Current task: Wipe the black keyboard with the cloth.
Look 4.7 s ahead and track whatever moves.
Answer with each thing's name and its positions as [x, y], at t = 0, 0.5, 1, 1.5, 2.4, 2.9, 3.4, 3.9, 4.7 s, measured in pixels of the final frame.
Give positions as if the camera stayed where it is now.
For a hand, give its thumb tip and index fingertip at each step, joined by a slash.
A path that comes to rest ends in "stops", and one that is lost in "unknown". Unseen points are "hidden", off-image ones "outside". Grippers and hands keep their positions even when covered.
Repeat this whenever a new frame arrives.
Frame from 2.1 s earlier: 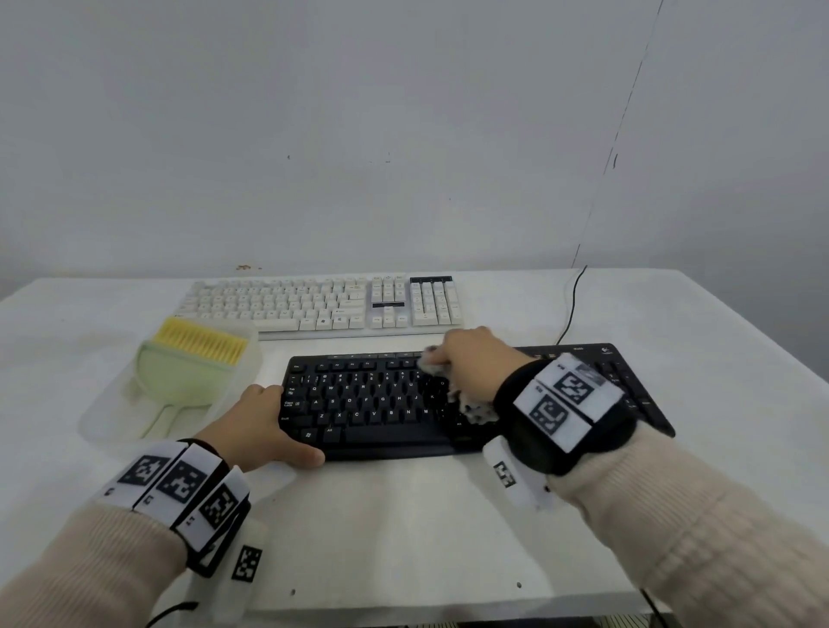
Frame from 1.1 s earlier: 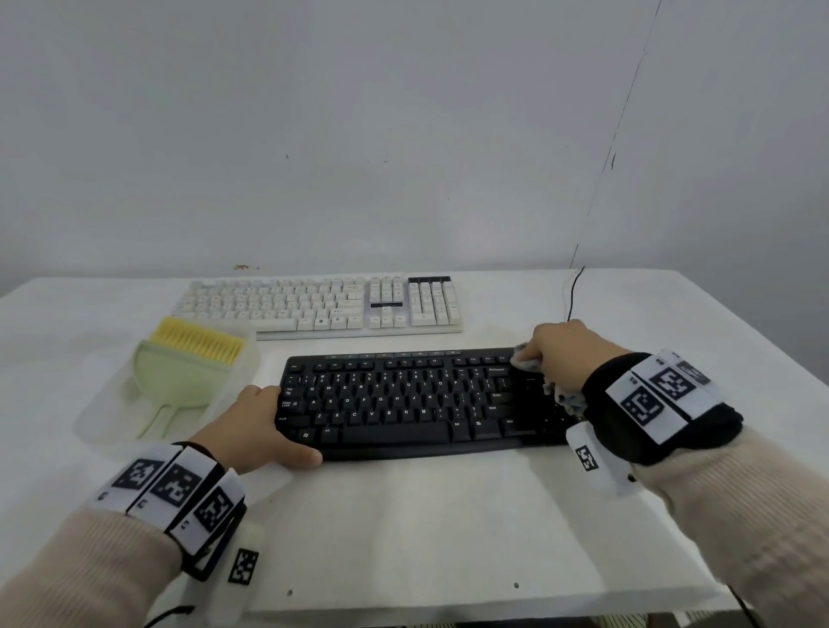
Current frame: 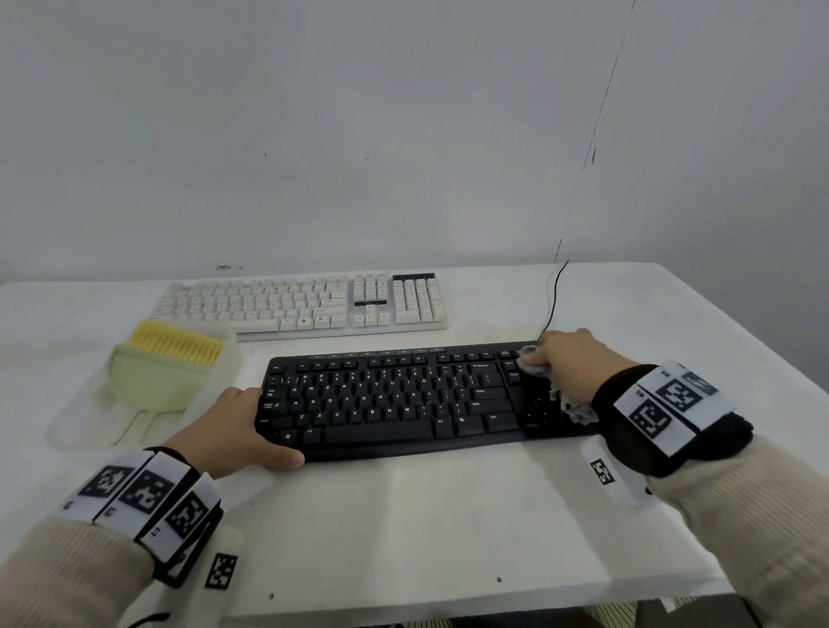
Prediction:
grey patterned cloth: [554, 391] [599, 376] [590, 392] [501, 374] [351, 403] [304, 411] [309, 413] [361, 410] [479, 406]
right hand: [565, 361]/[543, 372] [596, 345]/[590, 358] [612, 367]/[587, 374] [494, 338]/[490, 346] [372, 375]/[354, 384] [316, 397]/[314, 410] [313, 379]/[312, 397] [381, 389]/[372, 407] [491, 384]/[480, 394]

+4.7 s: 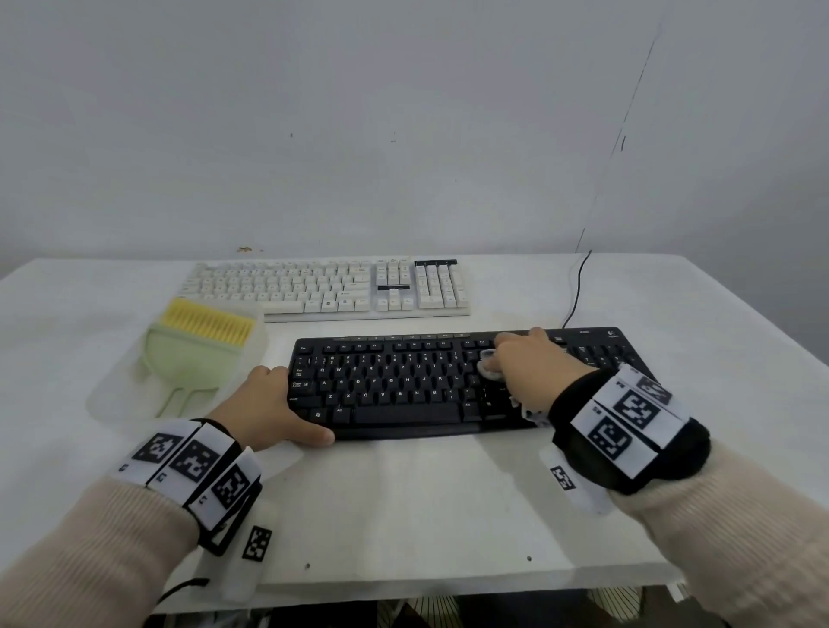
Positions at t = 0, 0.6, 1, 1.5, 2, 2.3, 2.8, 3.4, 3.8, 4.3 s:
grey patterned cloth: [506, 391] [416, 391] [527, 393] [452, 392] [584, 389] [559, 384] [642, 378] [649, 385] [556, 385] [647, 382]
right hand: [519, 369]/[509, 379] [421, 384]/[403, 380] [526, 360]/[525, 370] [453, 375]/[446, 376] [576, 358]/[577, 370] [551, 362]/[534, 361] [630, 354]/[639, 364] [633, 358]/[641, 367] [546, 360]/[525, 365] [639, 354]/[648, 366]

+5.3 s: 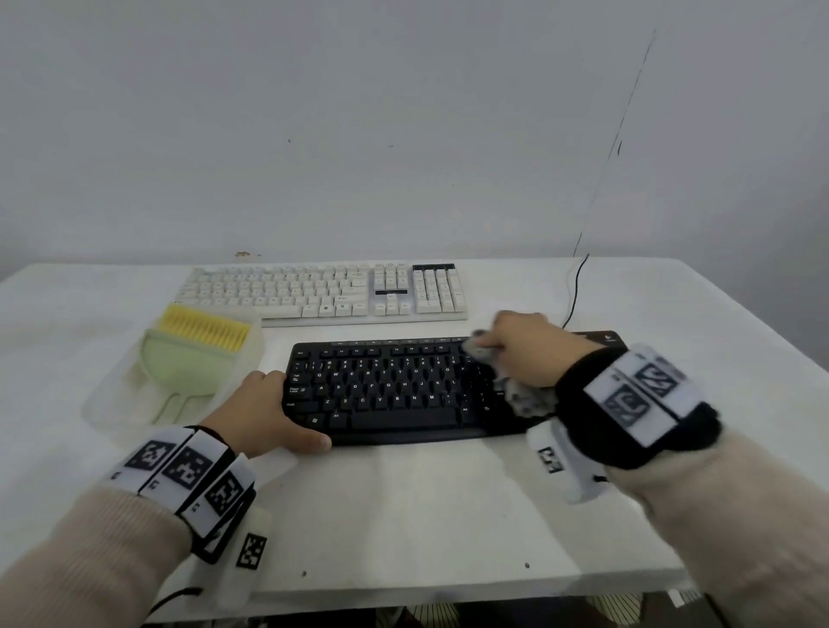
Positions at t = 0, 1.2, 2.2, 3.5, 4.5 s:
grey patterned cloth: [508, 379] [349, 406] [443, 403] [447, 407] [592, 397]
right hand: [493, 347]/[482, 362] [357, 397]/[351, 399] [451, 397]/[441, 404] [457, 402]/[433, 404] [581, 382]/[583, 387]

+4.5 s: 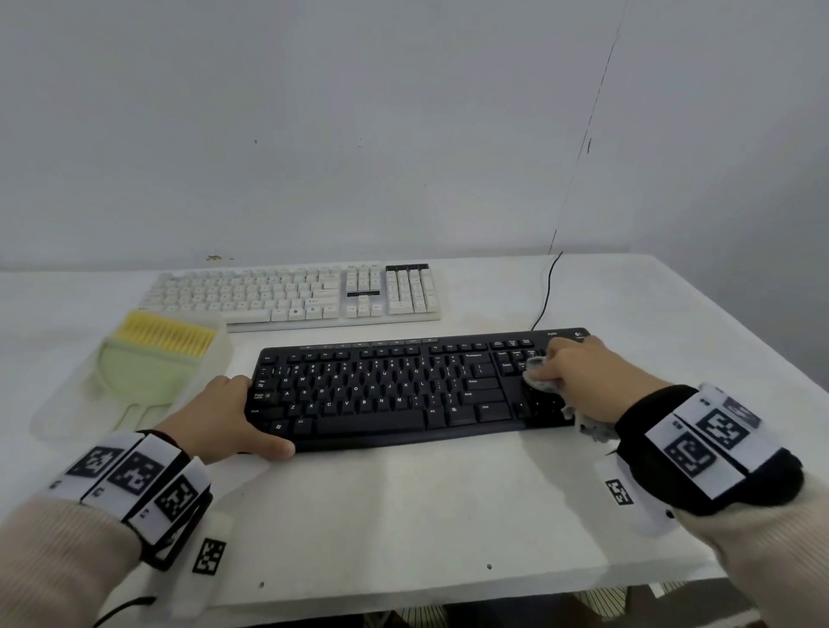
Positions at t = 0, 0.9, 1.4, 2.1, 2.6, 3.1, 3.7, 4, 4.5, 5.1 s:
grey patterned cloth: [560, 395] [632, 396] [629, 395] [497, 376] [260, 422] [364, 410] [404, 417] [299, 419] [346, 420] [385, 417]
left hand: [291, 460]/[267, 408] [292, 461]/[266, 413] [293, 459]/[267, 412] [295, 461]/[270, 410] [278, 459]/[269, 408] [279, 464]/[272, 412] [284, 458]/[269, 405] [277, 457]/[265, 409] [282, 454]/[266, 390] [279, 456]/[265, 395]
right hand: [549, 380]/[551, 385] [611, 366]/[603, 350] [598, 370]/[584, 384] [458, 347]/[455, 358] [266, 409]/[265, 408] [358, 393]/[354, 412] [396, 402]/[400, 405] [299, 408]/[291, 418] [366, 410]/[355, 418] [391, 406]/[377, 416]

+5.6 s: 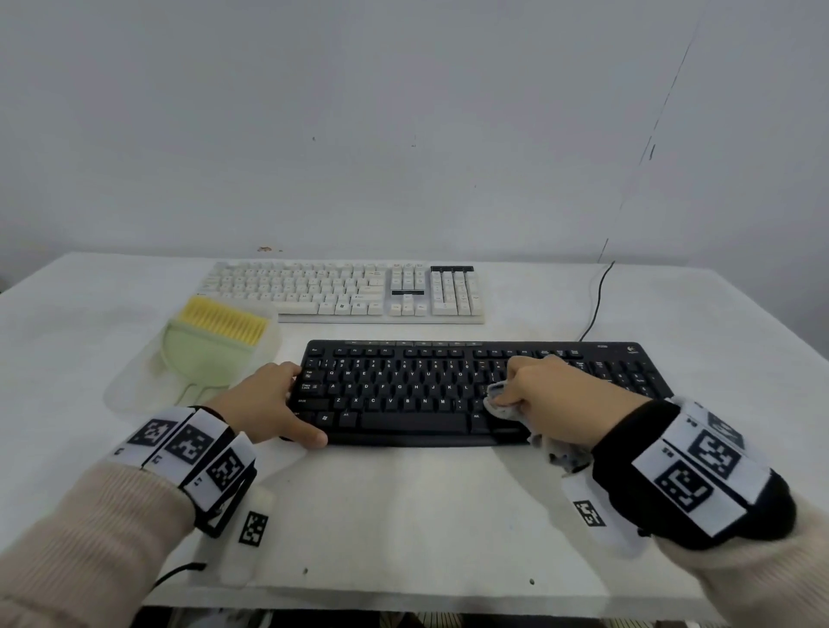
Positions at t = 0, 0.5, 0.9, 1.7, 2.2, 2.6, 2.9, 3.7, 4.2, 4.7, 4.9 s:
grey patterned cloth: [523, 420] [471, 425] [533, 416] [586, 426] [651, 423] [618, 428] [666, 424] [659, 427] [707, 436] [664, 420] [474, 408]
right hand: [510, 397]/[515, 416] [478, 411]/[467, 424] [521, 385]/[513, 402] [575, 399]/[559, 408] [606, 419]/[639, 421] [584, 399]/[589, 423] [642, 399]/[620, 412] [632, 398]/[613, 406] [658, 409]/[653, 424] [610, 386]/[611, 396] [441, 380]/[439, 388]

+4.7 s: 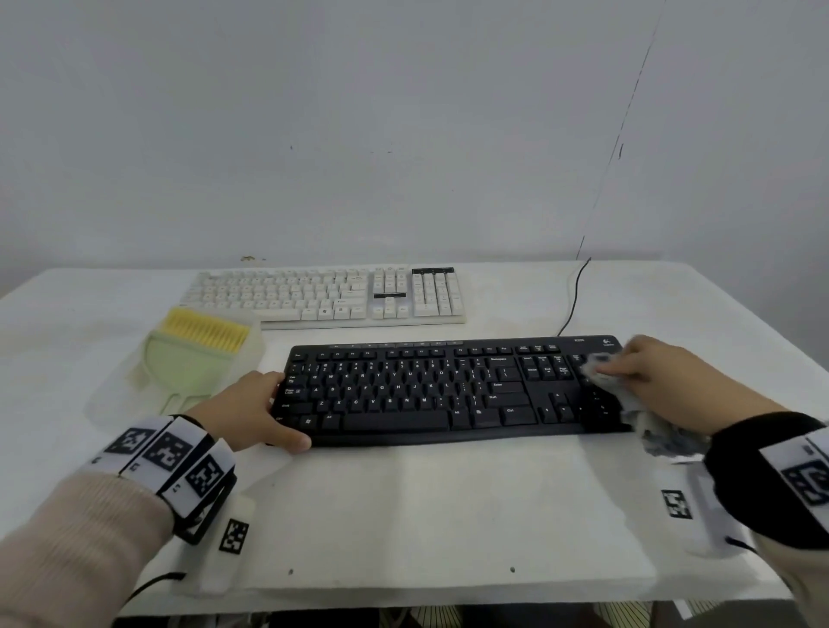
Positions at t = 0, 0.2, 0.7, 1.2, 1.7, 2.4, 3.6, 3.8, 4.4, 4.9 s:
grey patterned cloth: [635, 408] [453, 405] [316, 432] [346, 427] [430, 430] [470, 431] [510, 433] [561, 431] [587, 429] [602, 437]
left hand: [313, 452]/[300, 400] [312, 455]/[303, 405] [296, 451]/[294, 399] [304, 454]/[294, 404] [309, 455]/[291, 402] [307, 453]/[293, 397] [303, 453]/[299, 402] [307, 457]/[300, 402] [303, 452]/[299, 401] [302, 451]/[300, 400]
right hand: [583, 377]/[585, 387] [420, 379]/[419, 387] [318, 416]/[302, 416] [346, 413]/[338, 420] [414, 407]/[419, 412] [464, 407]/[456, 413] [497, 404]/[482, 417] [538, 402]/[535, 415] [569, 405]/[564, 417] [588, 413]/[561, 423]

